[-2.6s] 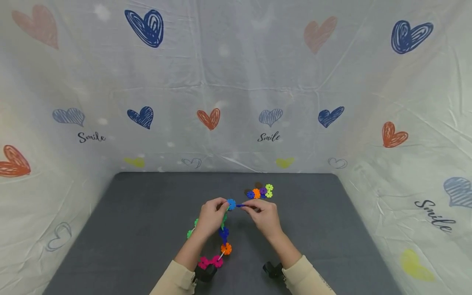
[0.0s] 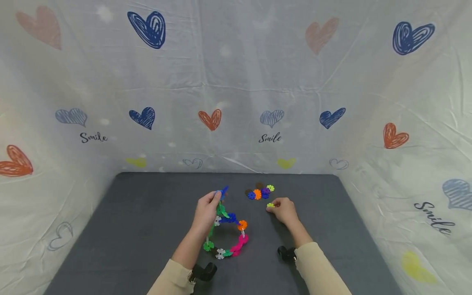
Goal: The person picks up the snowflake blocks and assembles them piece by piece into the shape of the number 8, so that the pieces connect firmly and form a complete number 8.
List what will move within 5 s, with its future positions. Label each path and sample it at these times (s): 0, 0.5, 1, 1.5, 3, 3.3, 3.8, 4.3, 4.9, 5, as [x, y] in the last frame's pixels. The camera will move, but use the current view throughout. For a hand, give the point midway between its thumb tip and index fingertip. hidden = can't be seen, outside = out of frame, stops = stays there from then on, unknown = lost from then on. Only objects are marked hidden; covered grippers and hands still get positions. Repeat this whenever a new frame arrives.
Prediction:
multicolored snowflake block chain: [226, 229] [228, 229] [225, 223] [226, 223] [227, 229] [225, 230] [225, 232] [224, 238] [225, 244] [225, 244]
dark blue snowflake block: [224, 190] [235, 195] [238, 199] [240, 201] [222, 190] [222, 191] [224, 195] hidden hidden hidden
lime yellow snowflake block: [271, 206] [248, 196] [247, 197] [247, 199] [226, 184] [227, 185] [227, 190] [228, 194] [231, 197] [232, 197]
purple snowflake block: [265, 192] hidden hidden hidden [266, 193] [267, 203] [265, 205] [252, 205] [240, 198] [240, 198]
left hand: [221, 195] [230, 197] [232, 200] [235, 202] [217, 188] [218, 190] [221, 189] [225, 193] stops
right hand: [267, 207] [248, 196] [247, 199] [246, 202] [264, 198] [265, 204] [262, 206] [251, 206] [239, 200] [239, 201]

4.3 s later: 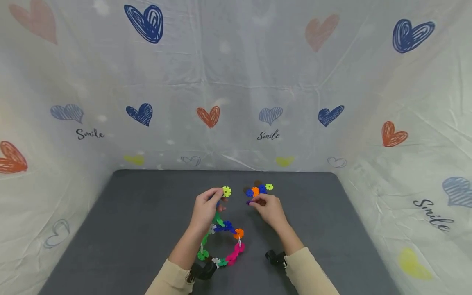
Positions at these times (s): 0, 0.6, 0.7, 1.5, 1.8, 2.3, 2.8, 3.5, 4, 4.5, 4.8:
multicolored snowflake block chain: [223, 236] [223, 241] [223, 241] [222, 240] [222, 240] [223, 241] [225, 238] [232, 230] stops
lime yellow snowflake block: [226, 192] [230, 194] [230, 195] [229, 194] [229, 194] [231, 195] [223, 190] [217, 190] [219, 191] [216, 192] [214, 193]
purple snowflake block: [250, 202] [238, 196] [239, 196] [237, 196] [238, 196] [237, 196] [229, 188] [224, 186] stops
lime yellow snowflake block: [269, 187] [269, 187] [269, 187] [269, 187] [269, 187] [269, 187] [270, 189] [270, 191] [272, 201] [258, 198] [253, 195]
left hand: [223, 191] [225, 193] [226, 193] [225, 193] [225, 192] [227, 193] [220, 191] [213, 188] [218, 189] stops
right hand: [249, 204] [237, 198] [237, 199] [237, 198] [237, 198] [235, 198] [255, 189] [268, 196] [269, 202] [255, 200] [251, 195]

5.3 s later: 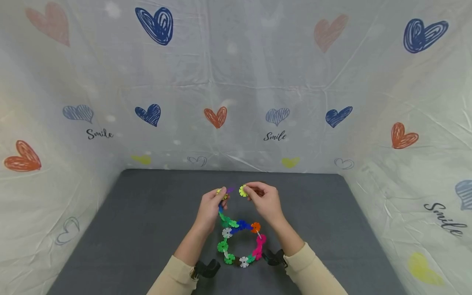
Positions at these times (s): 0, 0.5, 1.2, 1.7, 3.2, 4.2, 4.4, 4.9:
multicolored snowflake block chain: [238, 234] [234, 232] [230, 231] [235, 230] [243, 237] [244, 237] [245, 232] [248, 234]
lime yellow snowflake block: [221, 193] [224, 193] [216, 191] [218, 194] [221, 205] [220, 205] [217, 206] [220, 214]
purple snowflake block: [230, 190] [235, 193] [224, 188] [221, 188] [224, 200] hidden hidden hidden
lime yellow snowflake block: [243, 191] [242, 192] [231, 182] [224, 181] [227, 192] [223, 192] [217, 191] [221, 200]
dark blue snowflake block: hidden hidden hidden [269, 194] [240, 193] [231, 189] [224, 188] [226, 196]
left hand: [225, 194] [230, 197] [223, 190] [218, 190] [222, 192] [219, 192] [213, 192] [217, 197]
right hand: [243, 188] [241, 190] [260, 183] [269, 199] [241, 195] [244, 192] [257, 189] [263, 196]

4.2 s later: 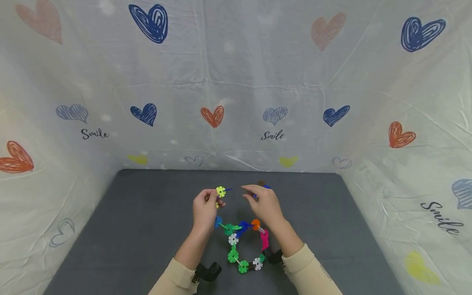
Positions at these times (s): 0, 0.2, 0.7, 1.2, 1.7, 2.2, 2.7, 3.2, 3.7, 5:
dark blue snowflake block: hidden hidden [219, 222] [218, 222] [218, 223] [218, 223] [219, 222] [221, 223] [222, 225] [219, 234]
lime yellow snowflake block: [217, 205] [214, 206] [217, 215] [216, 215] [217, 216] [216, 217] [217, 215] [220, 216] [221, 219] [217, 226]
lime yellow snowflake block: [221, 192] [214, 191] [218, 200] [217, 200] [219, 201] [219, 201] [220, 200] [224, 200] [227, 202] [221, 213]
dark blue snowflake block: [228, 189] [221, 188] [223, 196] [223, 196] [225, 197] [224, 197] [226, 196] [230, 198] [232, 201] [225, 207]
orange snowflake block: [260, 194] [260, 194] [260, 194] [263, 201] [263, 205] [262, 204] [265, 199] [243, 196] [238, 198] [232, 203]
left hand: [216, 192] [210, 192] [214, 197] [215, 197] [217, 197] [217, 197] [218, 196] [224, 198] stops
right hand: [241, 192] [254, 188] [261, 196] [263, 203] [267, 208] [262, 203] [263, 201] [241, 194] [238, 196] [246, 191]

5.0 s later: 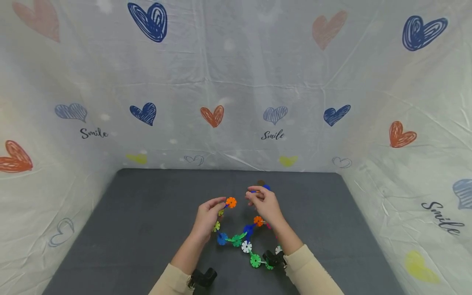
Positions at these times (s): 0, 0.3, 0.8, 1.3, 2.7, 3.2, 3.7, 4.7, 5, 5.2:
dark blue snowflake block: [219, 234] [218, 237] [227, 237] [227, 238] [228, 239] [227, 240] [227, 242] stops
lime yellow snowflake block: [217, 226] [214, 230] [222, 232] [222, 234] [222, 233] [221, 234] [221, 236] stops
lime yellow snowflake block: [221, 213] [218, 215] [222, 216] [222, 218] [224, 218] [224, 219] [224, 221] [221, 224] stops
orange snowflake block: [232, 202] [227, 203] [227, 203] [228, 205] [230, 205] [231, 206] [231, 208] [228, 211] stops
dark blue snowflake block: [253, 194] [253, 194] [253, 194] [252, 194] [238, 204] [239, 206] [239, 207] [235, 209] stops
right hand: [246, 191] [260, 189] [253, 193] [252, 195] [237, 206] [238, 208] [237, 209] [258, 187] [262, 187] [261, 191]

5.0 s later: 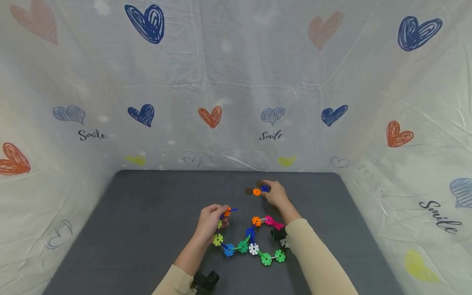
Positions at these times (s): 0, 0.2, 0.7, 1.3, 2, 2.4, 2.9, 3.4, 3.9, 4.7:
dark blue snowflake block: [223, 245] [223, 245] [223, 246] [224, 244] [226, 245] [225, 246] [224, 251] [223, 256] [224, 253] [227, 254]
lime yellow snowflake block: [218, 239] [218, 240] [218, 241] [219, 239] [220, 240] [219, 241] [218, 246] [217, 251] stops
lime yellow snowflake block: [220, 225] [219, 224] [220, 225] [220, 224] [222, 224] [219, 226] [216, 232] stops
orange snowflake block: [227, 212] [227, 212] [227, 213] [227, 211] [227, 211] [224, 214] [222, 218] [222, 223] stops
dark blue snowflake block: [265, 188] [265, 192] [266, 197] [242, 207] [239, 208] [236, 207] [233, 210] [233, 216] [226, 209] [229, 211]
orange snowflake block: [257, 192] [257, 192] [257, 192] [257, 192] [257, 192] [257, 192] [257, 193] [259, 200] [246, 206] [238, 211]
right hand: [260, 187] [260, 192] [263, 198] [237, 206] [236, 201] [251, 192] [254, 192] [256, 202] [242, 208] [235, 212]

